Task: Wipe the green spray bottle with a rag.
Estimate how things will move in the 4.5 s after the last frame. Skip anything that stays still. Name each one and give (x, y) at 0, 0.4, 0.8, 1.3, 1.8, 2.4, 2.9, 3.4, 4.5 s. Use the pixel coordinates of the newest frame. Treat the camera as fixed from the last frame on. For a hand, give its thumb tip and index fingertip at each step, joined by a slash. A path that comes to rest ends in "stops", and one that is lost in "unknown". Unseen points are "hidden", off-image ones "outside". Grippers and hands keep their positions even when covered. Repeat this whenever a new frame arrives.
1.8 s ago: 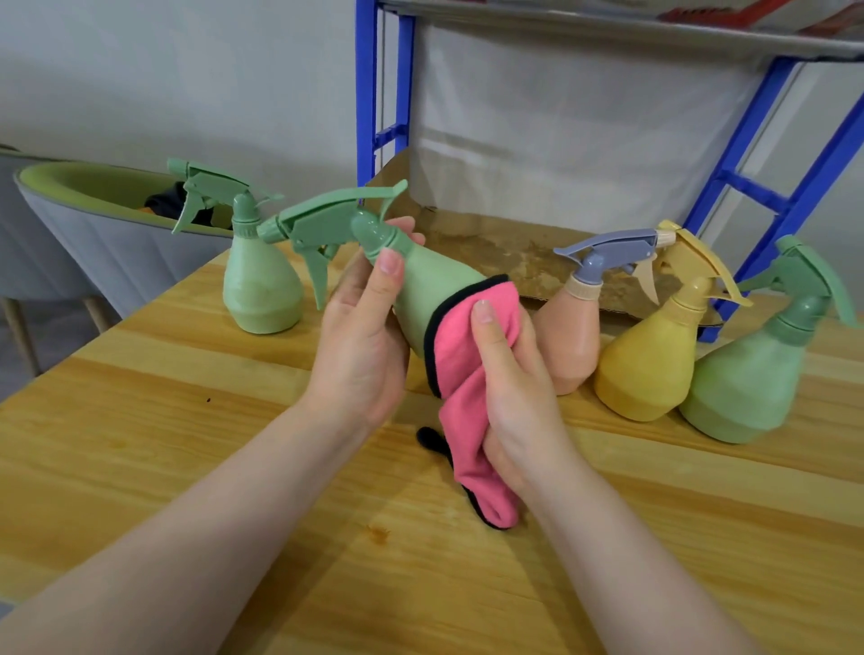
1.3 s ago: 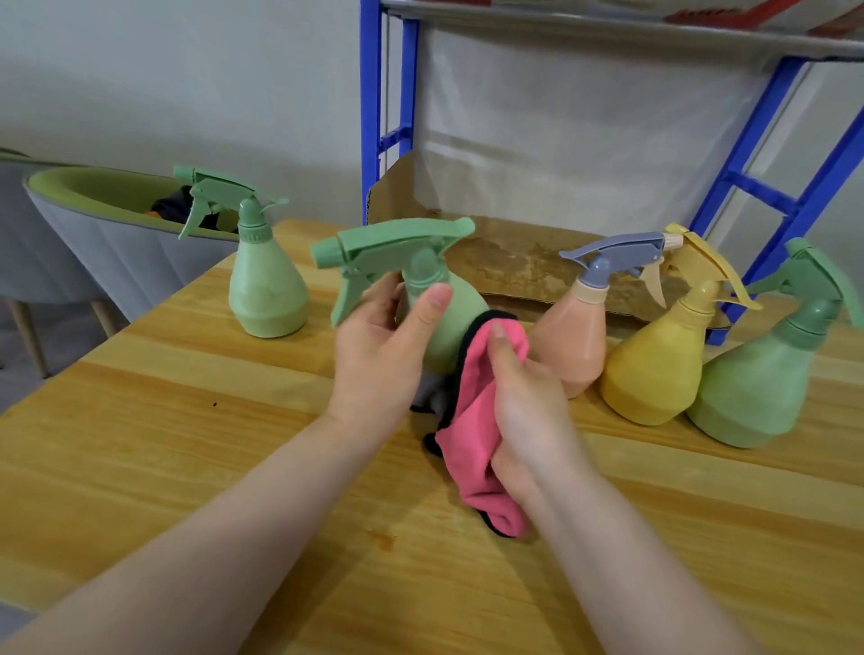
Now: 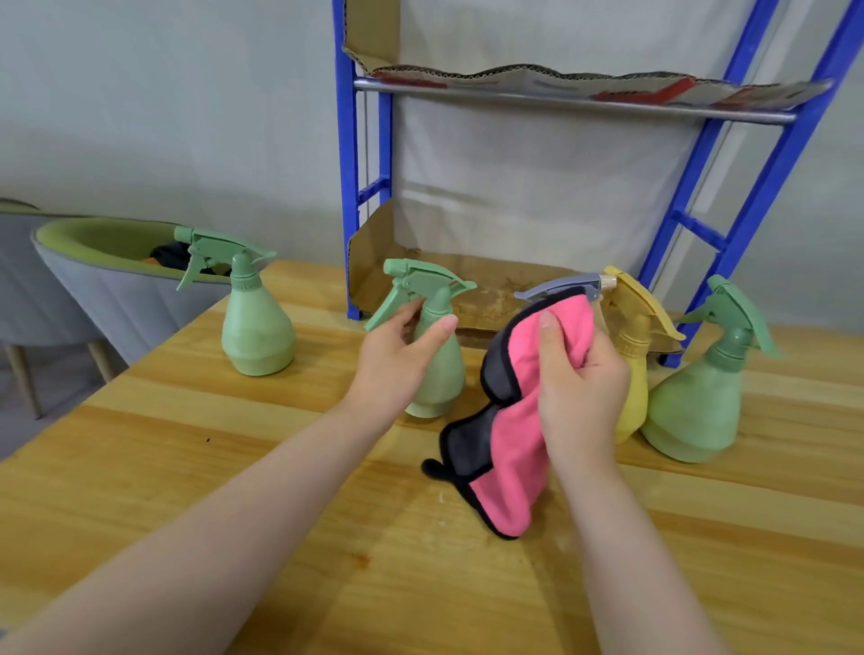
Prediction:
green spray bottle: (436, 346) (458, 339) (439, 333) stops
green spray bottle: (254, 313) (254, 313) (254, 313) (254, 313) (258, 313) (335, 355) (376, 387) (338, 367) (382, 386)
pink and gray rag: (513, 412) (524, 411) (502, 409) (374, 382) (368, 394) (400, 421) (390, 436) (380, 425) (368, 439)
left hand: (452, 311)/(434, 288) (472, 308)/(447, 290) (437, 377)/(413, 322) (229, 302)/(212, 288) (253, 276)/(237, 267) (316, 300)/(341, 303) (373, 363)/(391, 341) (303, 306)/(327, 305) (373, 379)/(410, 339)
right hand: (547, 318)/(568, 371) (558, 315)/(575, 365) (513, 327)/(534, 377) (378, 335)/(410, 387) (375, 354)/(398, 397) (405, 366)/(417, 394) (356, 393)/(373, 360) (349, 410)/(384, 347) (356, 387)/(377, 363)

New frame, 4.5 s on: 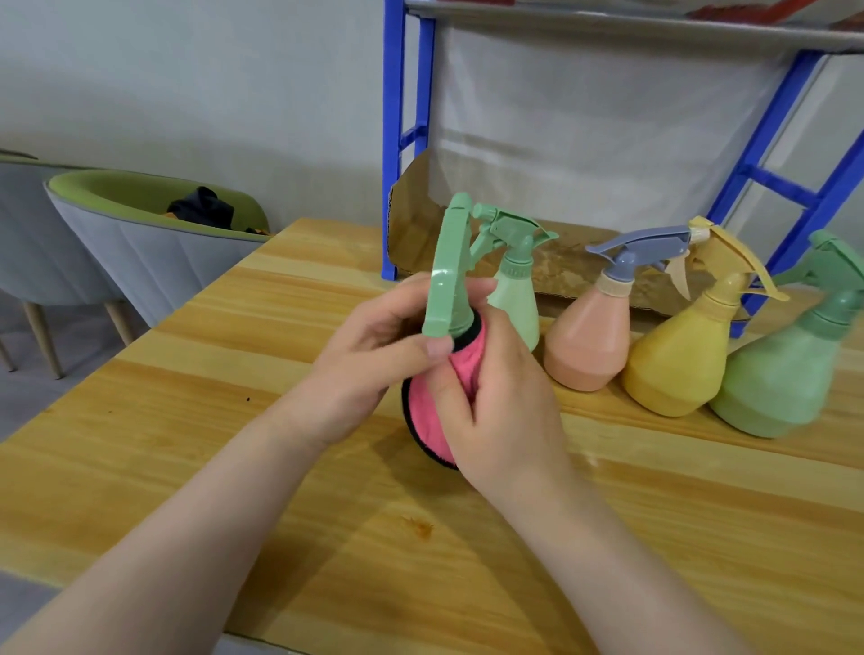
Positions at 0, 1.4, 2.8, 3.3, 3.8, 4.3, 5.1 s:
green spray bottle: (452, 344) (452, 362) (382, 323) (463, 365) (444, 360) (422, 356) (391, 330)
pink and gray rag: (439, 402) (449, 434) (429, 432) (444, 433) (423, 429) (420, 428) (420, 442)
left hand: (452, 334)/(494, 289) (467, 318)/(490, 310) (325, 240)/(373, 248) (446, 299)/(474, 307) (448, 333)/(450, 310) (429, 310)/(437, 290) (358, 259)/(405, 260)
right hand: (429, 343)/(443, 319) (411, 385)/(422, 325) (425, 378)/(408, 339) (423, 345)/(427, 310) (403, 393)/(424, 324) (395, 393)/(419, 339) (404, 385)/(406, 341)

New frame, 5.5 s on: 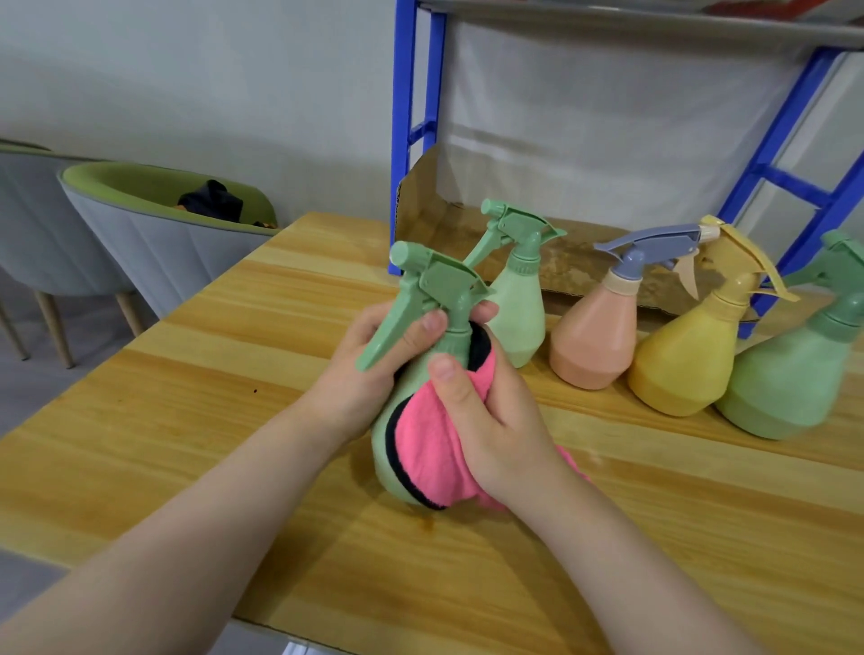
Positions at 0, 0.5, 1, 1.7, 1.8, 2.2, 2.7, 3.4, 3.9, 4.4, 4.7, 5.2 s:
green spray bottle: (429, 371) (429, 351) (411, 328) (425, 329) (427, 334) (455, 351) (443, 346) (453, 355) (447, 354) (438, 342) (455, 370) (449, 384)
pink and gray rag: (439, 435) (479, 403) (532, 377) (504, 388) (498, 389) (522, 417) (513, 385) (528, 384) (532, 390) (527, 376) (542, 395) (542, 399)
left hand: (443, 299)/(477, 298) (426, 273)/(461, 269) (453, 313)/(447, 283) (460, 320)/(434, 305) (461, 324)/(440, 310) (481, 347)/(484, 314) (469, 331)/(469, 306) (469, 329)/(478, 297) (459, 315)/(473, 292) (447, 301)/(462, 273) (461, 319)/(468, 297) (457, 322)/(491, 308)
right hand: (433, 352)/(420, 311) (519, 305)/(496, 367) (635, 258)/(592, 268) (482, 321)/(493, 290) (462, 335)/(479, 293) (547, 280)/(554, 343) (552, 295)/(531, 316) (528, 291)/(530, 291) (495, 316)/(495, 277) (509, 312)/(509, 267) (520, 299)/(518, 280) (549, 270)/(515, 284)

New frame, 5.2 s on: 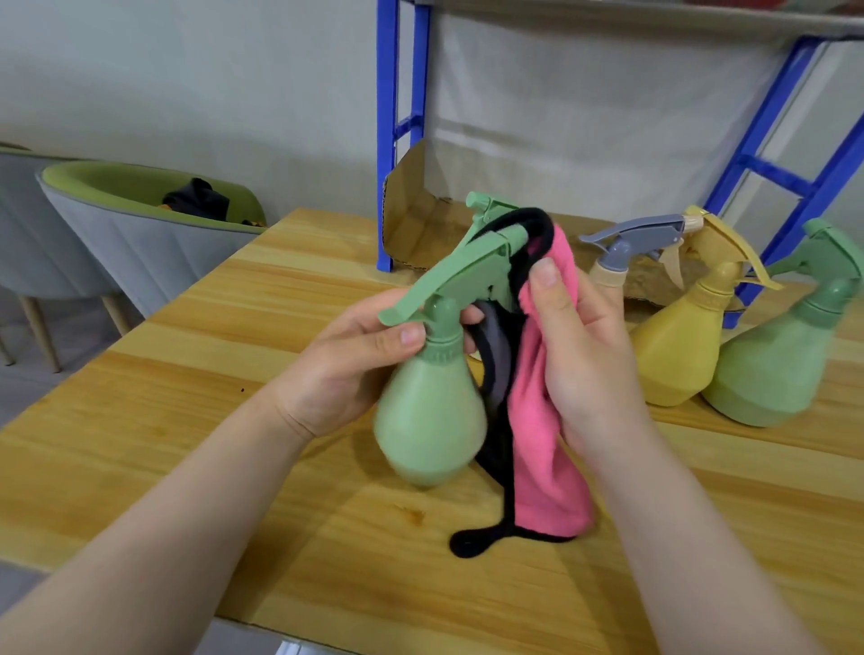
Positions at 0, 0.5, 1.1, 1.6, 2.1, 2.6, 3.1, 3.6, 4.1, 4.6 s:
green spray bottle: (435, 378) (414, 323) (435, 316) (416, 314) (415, 310) (413, 310) (389, 310) (367, 296) (391, 304) (387, 307)
pink and gray rag: (529, 392) (524, 356) (470, 379) (464, 378) (472, 390) (484, 396) (488, 395) (446, 418) (451, 443) (454, 424)
left hand: (440, 315)/(476, 300) (442, 318)/(435, 291) (447, 330)/(441, 335) (447, 312)/(434, 309) (439, 313)/(432, 300) (439, 310)/(427, 293) (379, 255)/(382, 244) (301, 232)/(326, 235) (381, 268)/(368, 237) (361, 256)/(357, 250)
right hand: (533, 262)/(500, 277) (610, 241)/(533, 246) (470, 308)/(491, 316) (459, 311)/(471, 303) (463, 312)/(475, 316) (470, 314)/(463, 282) (506, 297)/(516, 318) (458, 314)/(425, 326) (438, 336)/(406, 354) (445, 324)/(438, 314)

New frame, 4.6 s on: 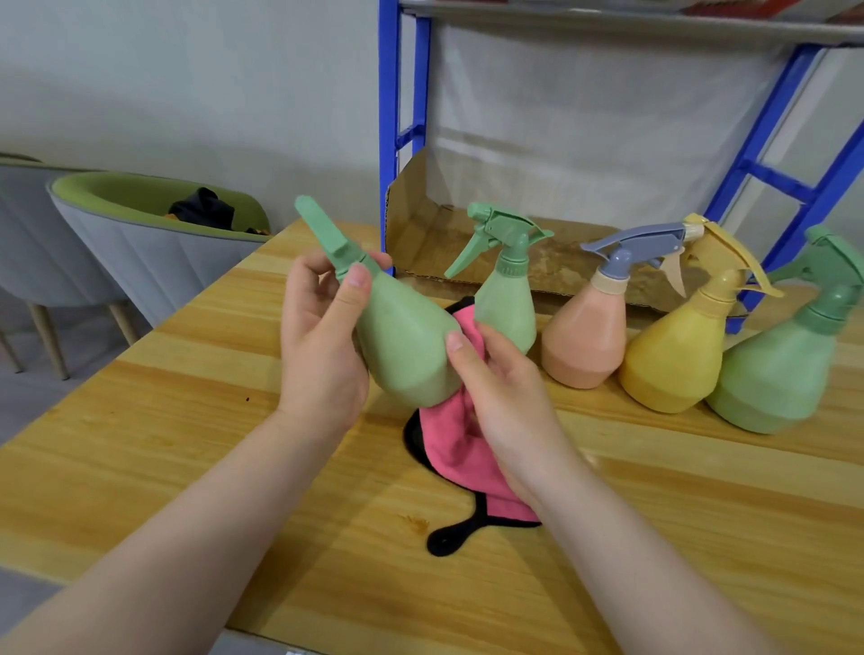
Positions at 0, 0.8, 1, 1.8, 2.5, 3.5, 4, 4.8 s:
green spray bottle: (389, 317) (395, 298) (393, 290) (399, 302) stops
pink and gray rag: (456, 432) (491, 407) (504, 405) (502, 427) (549, 467) outside hidden hidden
left hand: (364, 267)/(359, 261) (400, 267)/(387, 246) (401, 258)/(388, 239) (398, 324)/(398, 288) (570, 377)/(512, 365) (755, 338)/(733, 347) outside (785, 284)/(817, 282)
right hand: (446, 333)/(440, 323) (493, 321)/(490, 314) (515, 321)/(507, 311) (505, 338)/(493, 336) (568, 382)/(565, 367) (810, 311)/(828, 247) outside outside

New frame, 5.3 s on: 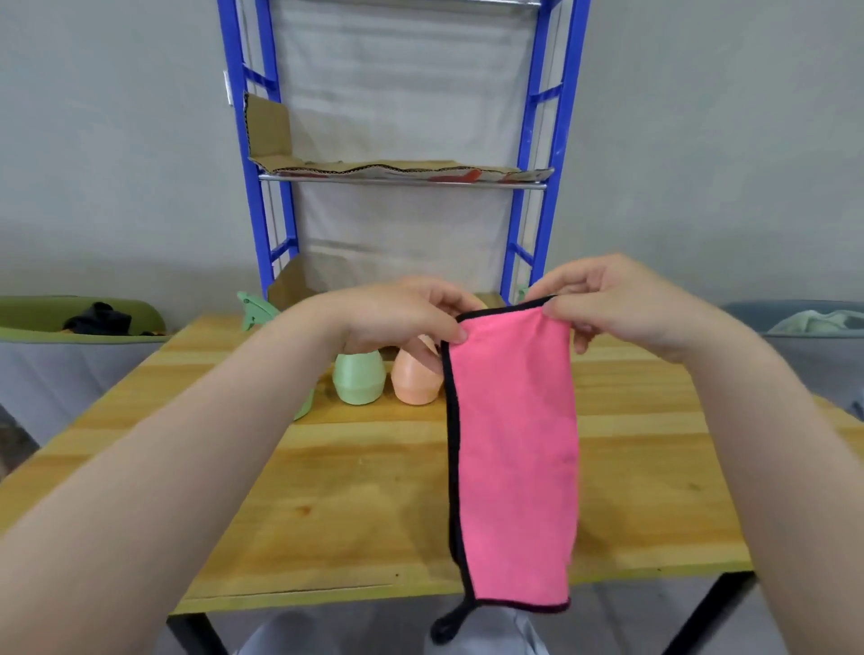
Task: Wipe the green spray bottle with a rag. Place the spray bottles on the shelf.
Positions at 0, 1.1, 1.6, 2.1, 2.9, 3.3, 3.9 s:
green spray bottle: (281, 362) (281, 362) (281, 362) (281, 362) (282, 351) (296, 325) (301, 297)
pink and gray rag: (513, 456) (602, 480) (592, 478) (577, 458) hidden hidden hidden
left hand: (461, 341)/(487, 330) (588, 473)/(591, 450) (487, 443)/(494, 424) (251, 418)/(260, 401) (226, 391)/(251, 368) (267, 370)/(281, 321) (271, 371)/(284, 333)
right hand: (547, 311)/(527, 308) (625, 465)/(591, 437) (560, 428)/(545, 411) (310, 390)/(313, 364) (258, 365)/(288, 332) (286, 334)/(302, 310) (294, 307)/(315, 279)

